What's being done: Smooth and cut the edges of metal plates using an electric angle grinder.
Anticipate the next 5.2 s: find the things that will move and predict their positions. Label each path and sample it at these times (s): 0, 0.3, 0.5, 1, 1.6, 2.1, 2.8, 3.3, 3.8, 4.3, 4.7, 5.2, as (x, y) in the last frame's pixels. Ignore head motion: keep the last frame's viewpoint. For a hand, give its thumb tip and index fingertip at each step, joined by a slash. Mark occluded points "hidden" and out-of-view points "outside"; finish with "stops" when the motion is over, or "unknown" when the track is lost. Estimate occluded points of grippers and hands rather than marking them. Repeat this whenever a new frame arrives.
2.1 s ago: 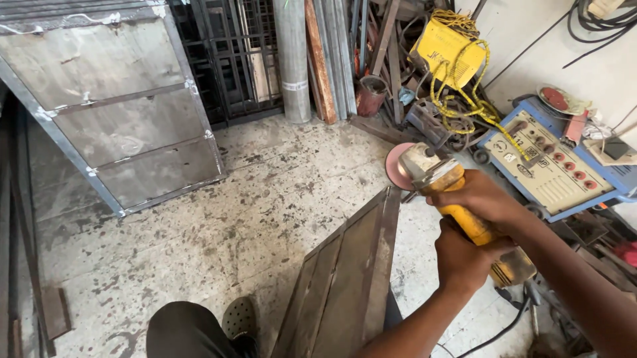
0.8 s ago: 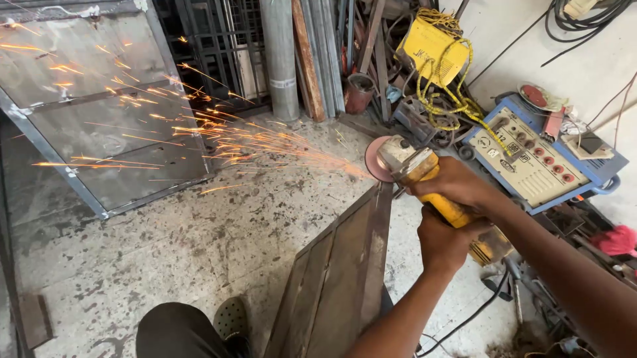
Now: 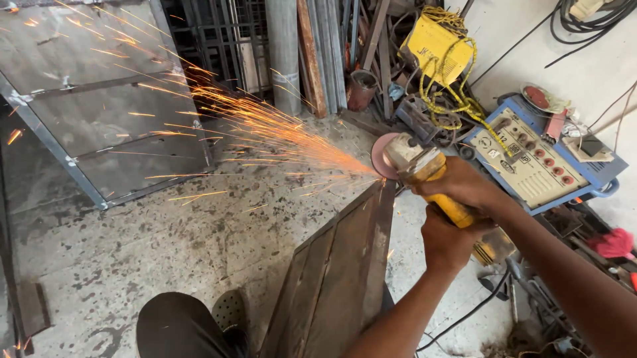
yellow angle grinder: (441, 190) (443, 194) (444, 193) (442, 194) (441, 195) (453, 193) (456, 206) (454, 205) (453, 206) (457, 202) (447, 199) (447, 200)
left hand: (495, 222)/(453, 200) (502, 223)/(456, 201) (503, 224)/(455, 204) (501, 224)/(453, 204) (501, 224)/(455, 203) (498, 224)/(461, 201) (483, 222)/(472, 203) (481, 221)/(470, 205) (483, 221)/(469, 204) (485, 220)/(475, 205) (477, 224)/(470, 207) (475, 226)/(466, 208)
right hand: (418, 194)/(414, 180) (422, 197)/(418, 184) (422, 196)/(418, 184) (420, 198)/(415, 184) (422, 199)/(416, 185) (431, 187)/(431, 183) (431, 188)/(433, 194) (429, 187)/(433, 194) (430, 188)/(432, 195) (437, 185)/(438, 190) (430, 188)/(424, 181) (427, 193)/(424, 190)

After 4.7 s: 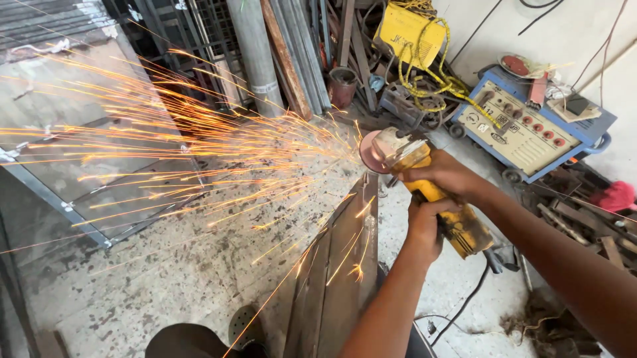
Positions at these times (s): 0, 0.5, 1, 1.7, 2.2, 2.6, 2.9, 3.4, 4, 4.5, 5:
left hand: (456, 205)/(448, 188) (454, 206)/(444, 190) (454, 208)/(439, 188) (453, 210)/(437, 189) (452, 211)/(439, 193) (452, 211)/(437, 191) (451, 211)/(436, 190) (451, 209)/(435, 189) (452, 207)/(439, 188) (452, 206)/(438, 187) (450, 204)/(434, 184)
right hand: (404, 177)/(398, 170) (402, 182)/(401, 179) (401, 185)/(398, 181) (403, 184)/(403, 183) (403, 185)/(400, 181) (403, 186)/(400, 181) (401, 187)/(400, 182) (399, 186)/(401, 182) (399, 186)/(400, 181) (398, 185)/(405, 183) (396, 183)/(400, 180)

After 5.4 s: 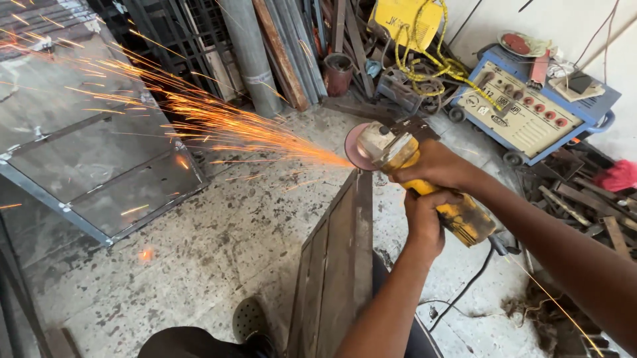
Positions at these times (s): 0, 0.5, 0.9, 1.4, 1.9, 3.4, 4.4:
yellow angle grinder: (418, 177) (420, 175) (419, 178) (421, 177) (418, 175) (426, 180) (386, 198)
left hand: (453, 196)/(437, 176) (455, 196)/(439, 176) (455, 194)/(439, 176) (456, 194)/(443, 177) (454, 190)/(439, 174) (454, 186)/(452, 178) (405, 254)/(381, 196)
right hand: (396, 178)/(400, 171) (397, 177)/(396, 168) (395, 180)/(394, 168) (395, 179)/(394, 163) (393, 174)/(394, 164) (399, 165)/(411, 170) (392, 186)/(373, 194)

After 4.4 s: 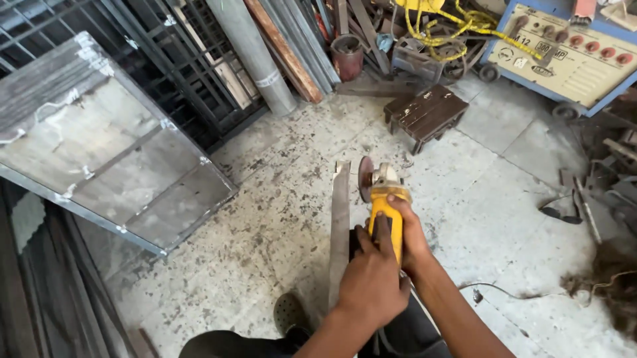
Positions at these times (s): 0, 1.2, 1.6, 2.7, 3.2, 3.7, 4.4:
yellow angle grinder: (385, 214) (384, 210) (383, 200) (382, 195) (377, 196) (376, 194) (381, 196)
left hand: (406, 279)/(376, 215) (405, 300)/(398, 227) (396, 284)/(393, 216) (430, 287)/(388, 214) (434, 283)/(377, 212) (433, 279)/(369, 211) (425, 266)/(362, 205)
right hand: (394, 197)/(376, 206) (385, 190)/(373, 200) (382, 180)/(376, 186) (368, 181)/(373, 180) (361, 181)/(365, 172) (356, 182)/(363, 173) (356, 186)/(366, 173)

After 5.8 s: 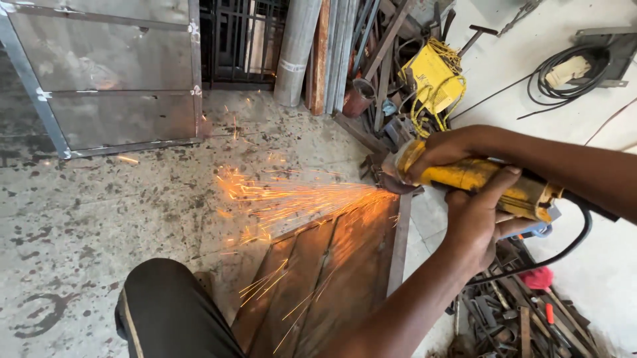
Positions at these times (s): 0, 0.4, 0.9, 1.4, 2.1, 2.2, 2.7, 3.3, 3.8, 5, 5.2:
yellow angle grinder: (463, 176) (457, 173) (466, 181) (471, 198) (488, 300) (491, 330) outside outside outside outside outside
left hand: (514, 173)/(517, 170) (497, 168)/(506, 166) (520, 191)/(513, 187) (518, 246)/(491, 223) outside/(483, 314) outside/(508, 348) outside outside outside outside outside
right hand: (417, 178)/(439, 182) (415, 176)/(437, 179) (421, 172)/(436, 175) (446, 181)/(448, 187) (472, 271)/(449, 248) (470, 298)/(444, 265) outside outside outside/(385, 353) outside outside/(370, 349)

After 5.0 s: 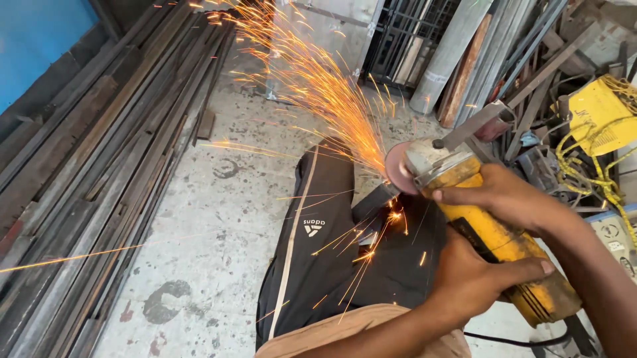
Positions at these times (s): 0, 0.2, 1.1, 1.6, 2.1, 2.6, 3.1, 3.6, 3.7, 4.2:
yellow angle grinder: (476, 219) (474, 214) (462, 214) (463, 212) (460, 210) (463, 215) (468, 209) (458, 210) (456, 212) (462, 207)
left hand: (545, 267)/(511, 226) (545, 265)/(505, 225) (529, 264)/(480, 212) (528, 266)/(475, 206) (525, 270)/(475, 211) (525, 275)/(476, 209) (525, 257)/(493, 214) (523, 261)/(485, 210) (521, 261)/(479, 208) (515, 261)/(467, 204)
right hand: (437, 197)/(435, 194) (437, 194)/(439, 192) (434, 204)/(429, 190) (431, 208)/(432, 193) (432, 212)/(432, 196) (437, 211)/(435, 197) (427, 189)/(430, 189) (421, 196)/(427, 192) (420, 199)/(423, 193) (427, 196)/(426, 187)

